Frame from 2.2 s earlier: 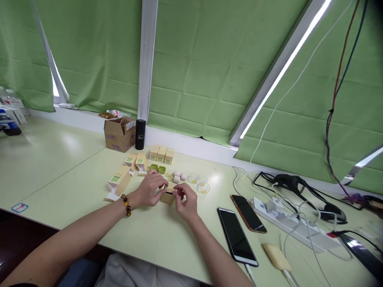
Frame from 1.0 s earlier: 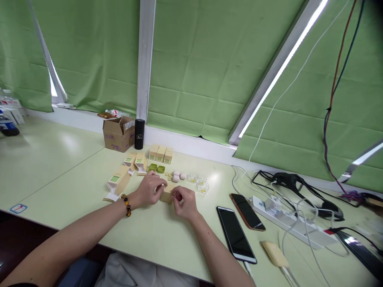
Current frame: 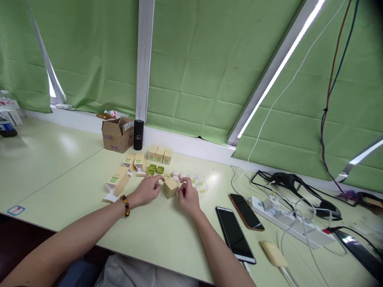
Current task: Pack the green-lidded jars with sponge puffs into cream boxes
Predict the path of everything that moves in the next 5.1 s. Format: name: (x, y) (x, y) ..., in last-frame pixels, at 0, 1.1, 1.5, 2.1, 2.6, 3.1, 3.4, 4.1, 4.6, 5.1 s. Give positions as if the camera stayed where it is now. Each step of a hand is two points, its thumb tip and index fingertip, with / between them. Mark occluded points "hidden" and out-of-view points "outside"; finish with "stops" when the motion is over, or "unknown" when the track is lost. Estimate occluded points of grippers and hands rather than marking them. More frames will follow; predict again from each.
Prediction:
small cream box: (171, 187) (174, 191) (179, 171) (177, 163) (177, 158) (175, 155) stops
left hand: (158, 185)/(165, 182) (167, 194)/(180, 186) (172, 172)/(182, 168) (177, 163)/(183, 160) (183, 171)/(183, 166) (185, 165)/(182, 158) (184, 165)/(181, 156) (162, 188)/(159, 193) (152, 184)/(151, 184) (142, 180)/(146, 181)
right hand: (180, 190)/(180, 183) (181, 192)/(179, 192) stops

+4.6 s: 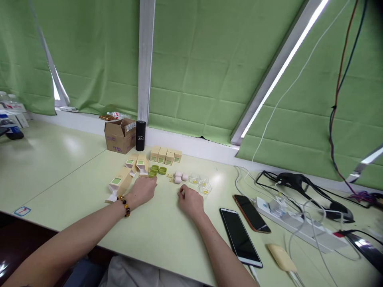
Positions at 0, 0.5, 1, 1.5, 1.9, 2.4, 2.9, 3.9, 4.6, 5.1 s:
green square lid: (152, 174) (153, 174) (170, 182) (173, 185) (173, 186) (168, 181) (158, 173) (164, 178) (168, 184) (168, 186)
left hand: (155, 185)/(154, 185) (145, 181)/(149, 182) (156, 188)/(165, 187) (170, 187)/(169, 189) (168, 185)/(169, 180) (166, 185)/(170, 175) (159, 173)/(161, 165) (163, 177)/(167, 171) (167, 183)/(172, 177) (167, 185)/(173, 179)
right hand: (182, 194)/(182, 193) (182, 194)/(181, 193) (177, 191)/(177, 183) (174, 194)/(177, 182) (173, 193)/(176, 181) (173, 191)/(174, 180) (178, 186)/(174, 184) (175, 184)/(177, 184) (175, 186)/(176, 185) (175, 189)/(172, 186)

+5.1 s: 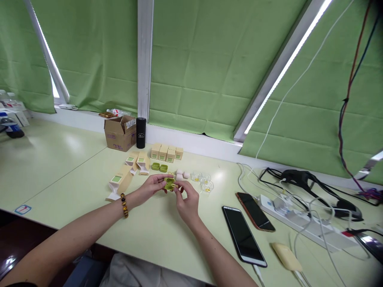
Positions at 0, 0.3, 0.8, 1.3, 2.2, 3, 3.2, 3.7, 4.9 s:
left hand: (169, 183)/(174, 177) (169, 185)/(175, 178) (170, 187)/(176, 181) (171, 188)/(176, 181) (170, 185)/(173, 177) (169, 180)/(168, 183) (169, 181)/(168, 184) (169, 180)/(167, 183) (163, 173)/(162, 175)
right hand: (176, 187)/(174, 184) (177, 189)/(171, 185) (175, 189)/(172, 187) (175, 189)/(171, 188) (175, 191)/(170, 184) (173, 189)/(175, 179) (173, 189)/(175, 179) (173, 188)/(174, 178) (176, 187)/(178, 176)

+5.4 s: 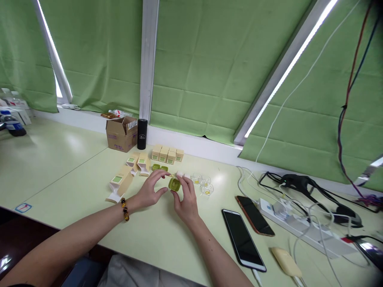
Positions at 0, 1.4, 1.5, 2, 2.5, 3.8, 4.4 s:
green square lid: (174, 184) (171, 185) (171, 185) (171, 185) (169, 181) (165, 175) (164, 172)
small gold fitting: hidden hidden hidden hidden (167, 186) (165, 179) hidden
left hand: (168, 187)/(171, 176) (169, 189)/(173, 178) (169, 190)/(173, 179) (170, 190)/(173, 178) (166, 178)/(165, 187) (167, 178)/(167, 168) (165, 176)/(163, 167)
right hand: (176, 190)/(177, 176) (174, 191)/(169, 186) (175, 191)/(169, 186) (174, 192)/(170, 184) (176, 193)/(174, 180) (186, 186)/(185, 177) (182, 182)/(177, 177)

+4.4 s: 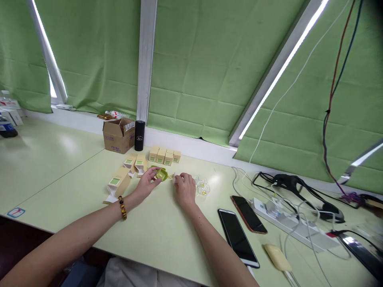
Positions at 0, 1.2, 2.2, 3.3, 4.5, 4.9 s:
green square lid: (162, 174) (163, 174) (169, 181) (170, 183) (168, 179) (168, 182)
pale pink sponge puff: (176, 179) (178, 184) (175, 185) (175, 185) (172, 184) (172, 187)
left hand: (163, 178)/(161, 169) (163, 172)/(167, 166) (171, 184)/(170, 176) (173, 188)/(169, 178) (172, 185)/(170, 173) (174, 187)/(175, 184)
right hand: (179, 183)/(175, 178) (176, 187)/(179, 175) (175, 185)/(175, 181) (176, 186)/(175, 181) (170, 191)/(175, 179) (174, 192)/(172, 181)

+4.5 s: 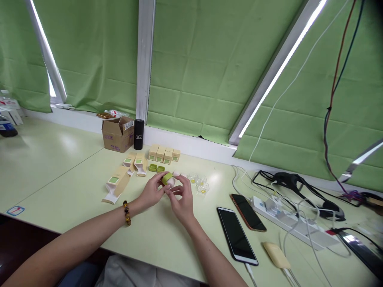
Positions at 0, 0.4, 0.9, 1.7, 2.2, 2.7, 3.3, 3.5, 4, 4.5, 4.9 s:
left hand: (171, 184)/(169, 172) (173, 186)/(174, 182) (173, 186)/(171, 187) (172, 188)/(171, 190) (173, 189)/(171, 173) (173, 188)/(176, 179) (172, 186)/(175, 183) (171, 186)/(174, 179) (172, 187)/(175, 180) (173, 188)/(175, 185) (173, 187)/(175, 186)

